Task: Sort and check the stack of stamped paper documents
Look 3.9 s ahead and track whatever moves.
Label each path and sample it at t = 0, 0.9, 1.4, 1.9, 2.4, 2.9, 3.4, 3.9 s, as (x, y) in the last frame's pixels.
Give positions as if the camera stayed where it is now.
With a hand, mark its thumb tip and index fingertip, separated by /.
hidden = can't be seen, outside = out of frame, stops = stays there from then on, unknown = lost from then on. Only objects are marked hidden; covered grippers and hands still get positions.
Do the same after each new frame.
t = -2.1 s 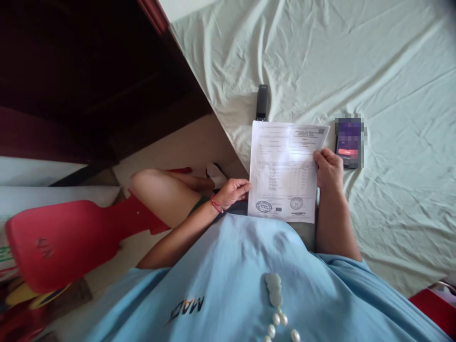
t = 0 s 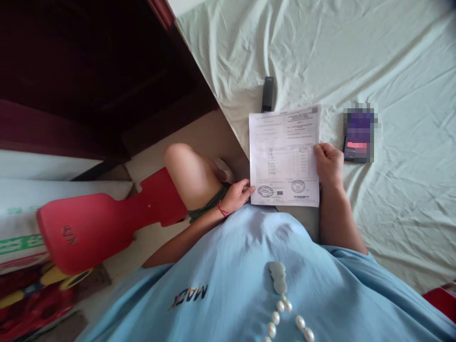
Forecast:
left hand: (258, 187)/(252, 190) (259, 197)/(255, 203) (259, 205)/(257, 205) (257, 206)/(256, 206) (254, 179)/(252, 183) (259, 172)/(251, 178) (259, 171)/(255, 179) (257, 174)/(256, 181)

